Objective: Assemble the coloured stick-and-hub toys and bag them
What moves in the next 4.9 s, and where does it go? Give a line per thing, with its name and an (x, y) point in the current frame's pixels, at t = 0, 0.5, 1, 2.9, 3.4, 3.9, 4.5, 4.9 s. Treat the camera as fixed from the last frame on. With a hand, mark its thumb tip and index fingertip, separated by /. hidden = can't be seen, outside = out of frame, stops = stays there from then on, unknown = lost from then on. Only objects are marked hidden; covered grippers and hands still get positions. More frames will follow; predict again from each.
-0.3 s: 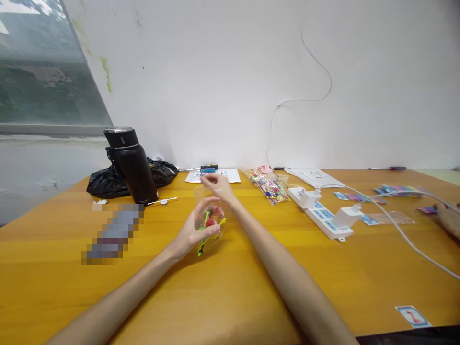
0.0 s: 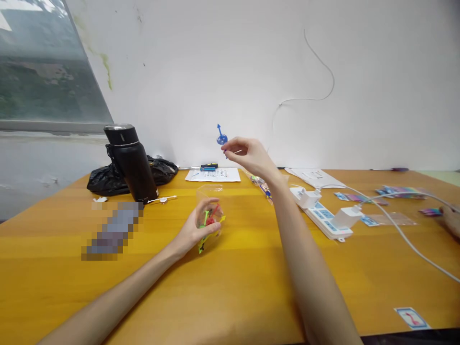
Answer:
blue stick-and-hub toy: (222, 139) (220, 179) (206, 211) (197, 216) (200, 218) (201, 218) hidden hidden
white stick-and-hub toy: (162, 199) (162, 199) (162, 199) (169, 196) (218, 147) (211, 191) (206, 214) (206, 218)
right hand: (227, 154)/(222, 152) (228, 164)/(222, 165) (216, 196)/(208, 200) (179, 210)/(172, 206) (229, 141)/(226, 150) (221, 184)/(214, 186) (215, 204)/(208, 208) (215, 210)/(207, 214)

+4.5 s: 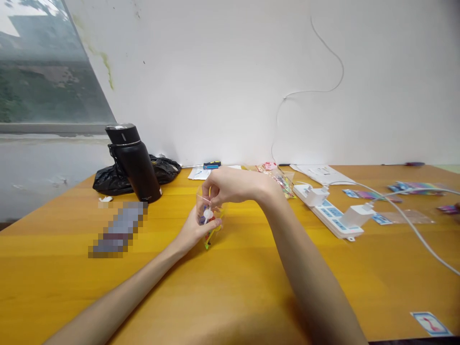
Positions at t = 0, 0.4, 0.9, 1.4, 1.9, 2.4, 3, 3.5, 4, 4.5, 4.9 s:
clear bag of coloured stick toys: (211, 219) (211, 221) (211, 221) (211, 224) (217, 207) (225, 207) (210, 195) (218, 198) (221, 199) (223, 207) (222, 214)
blue stick-and-hub toy: hidden hidden hidden (207, 214) (217, 205) (226, 204) (210, 195) (217, 199) (218, 199) (219, 206) (220, 213)
white stick-and-hub toy: (208, 214) (208, 218) (207, 220) (200, 222) (208, 200) (220, 200) (203, 193) (211, 199) (215, 197) (222, 202) (218, 213)
left hand: (222, 219)/(217, 208) (222, 219)/(218, 208) (222, 219)/(219, 208) (214, 218)/(222, 201) (220, 224)/(221, 196) (226, 224)/(227, 201) (213, 203)/(217, 194) (218, 208)/(221, 198) (220, 218)/(218, 197) (220, 225)/(221, 205) (225, 221)/(224, 204)
right hand: (218, 203)/(211, 207) (218, 209)/(210, 213) (215, 206)/(210, 211) (217, 191)/(212, 192) (233, 178)/(228, 175) (243, 173)/(235, 170) (228, 197)/(227, 200) (226, 214)/(229, 210) (234, 207)/(232, 204) (233, 209)/(231, 199) (230, 213)/(229, 207)

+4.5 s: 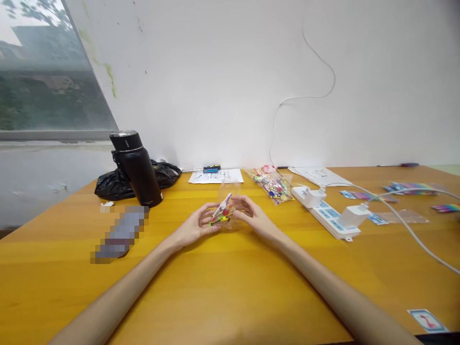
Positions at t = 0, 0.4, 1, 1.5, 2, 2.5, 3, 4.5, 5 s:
clear bag of coloured stick toys: (224, 210) (223, 217) (223, 230) (219, 238) (216, 257) (224, 251) (223, 252) (229, 250) (226, 237)
blue stick-and-hub toy: (220, 209) (221, 216) (223, 228) (218, 234) (219, 248) (223, 248) (223, 247) (228, 247) (226, 235)
white stick-and-hub toy: (223, 205) (219, 216) (216, 224) (211, 228) (213, 241) (216, 240) (215, 240) (221, 239) (217, 229)
left hand: (221, 228)/(221, 208) (226, 223)/(224, 207) (220, 211)/(219, 210) (217, 209)/(216, 206) (225, 219)/(222, 214) (224, 220)/(222, 212) (220, 215)/(219, 217) (220, 216)/(218, 212) (214, 209)/(212, 209)
right hand: (233, 212)/(231, 202) (230, 215)/(229, 209) (241, 203)/(237, 204) (240, 205)/(239, 214) (236, 230)/(239, 223) (240, 211)/(239, 211) (235, 218)/(235, 221) (237, 209)/(236, 212) (241, 207)/(238, 205)

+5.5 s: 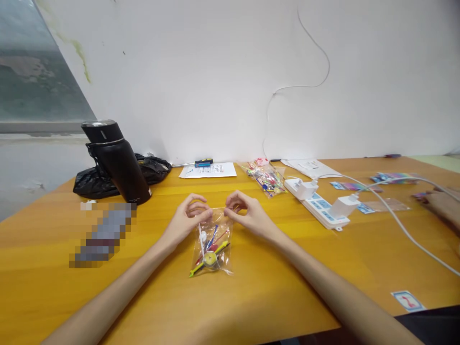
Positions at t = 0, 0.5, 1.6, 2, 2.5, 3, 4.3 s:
clear bag of coloured stick toys: (213, 244) (214, 241) (252, 181) (254, 182) (250, 177) stops
left hand: (213, 212)/(206, 207) (209, 208)/(207, 205) (198, 200)/(200, 203) (199, 201)/(201, 204) (200, 203)/(202, 206) (195, 205)/(200, 212) (200, 214)/(202, 222)
right hand: (225, 211)/(227, 207) (226, 208)/(225, 203) (250, 185)/(256, 178) (256, 183)/(261, 179) (249, 197)/(243, 194) (234, 217)/(231, 223) (235, 214)/(231, 221)

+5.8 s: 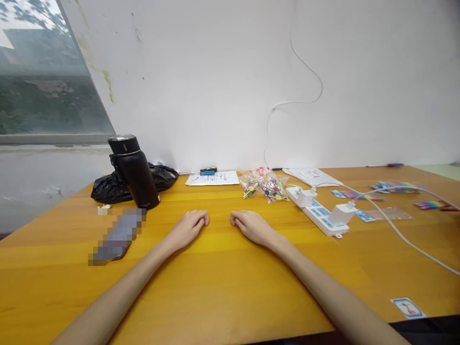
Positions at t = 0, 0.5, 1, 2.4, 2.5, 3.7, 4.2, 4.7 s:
clear bag of coloured stick toys: (251, 185) (251, 185) (251, 185) (251, 185) (251, 185) (230, 201) (194, 189) (175, 194)
left hand: (204, 219)/(205, 227) (204, 219)/(205, 227) (205, 219)/(206, 226) (205, 219)/(206, 227) (205, 219)/(206, 227) (214, 219)/(214, 207) (193, 198)/(186, 189) (175, 199)/(173, 191)
right hand: (237, 220)/(235, 226) (237, 220)/(235, 226) (237, 220)/(234, 226) (257, 200)/(255, 189) (257, 199)/(254, 190) (235, 208)/(237, 203) (242, 206)/(237, 202) (268, 199)/(269, 189)

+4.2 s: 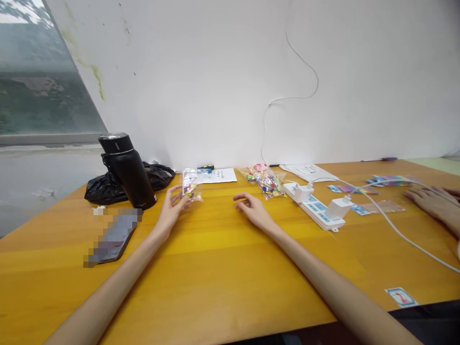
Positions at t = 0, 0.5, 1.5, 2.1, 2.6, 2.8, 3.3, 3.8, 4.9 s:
clear bag of coloured stick toys: (190, 187) (172, 193) (168, 193) stops
clear packet of coloured stick toys: (270, 185) (270, 185) (208, 203) (186, 192) (191, 188) stops
clear packet of coloured stick toys: hidden hidden (273, 180) (273, 180) (273, 180) (273, 180) (272, 180) (261, 189) (199, 177)
left hand: (190, 197)/(183, 188) (172, 198)/(170, 190) (211, 213)/(216, 206) (185, 201)/(186, 202) (185, 205)/(188, 195) (185, 205)/(188, 192) (192, 207)/(201, 203) (197, 213)/(207, 214) (192, 212)/(198, 205)
right hand: (240, 203)/(235, 199) (265, 195)/(266, 186) (222, 212)/(220, 205) (229, 212)/(223, 211) (231, 211)/(224, 211) (252, 200)/(247, 196) (266, 195)/(269, 190) (263, 195)/(263, 190) (207, 185)/(204, 185)

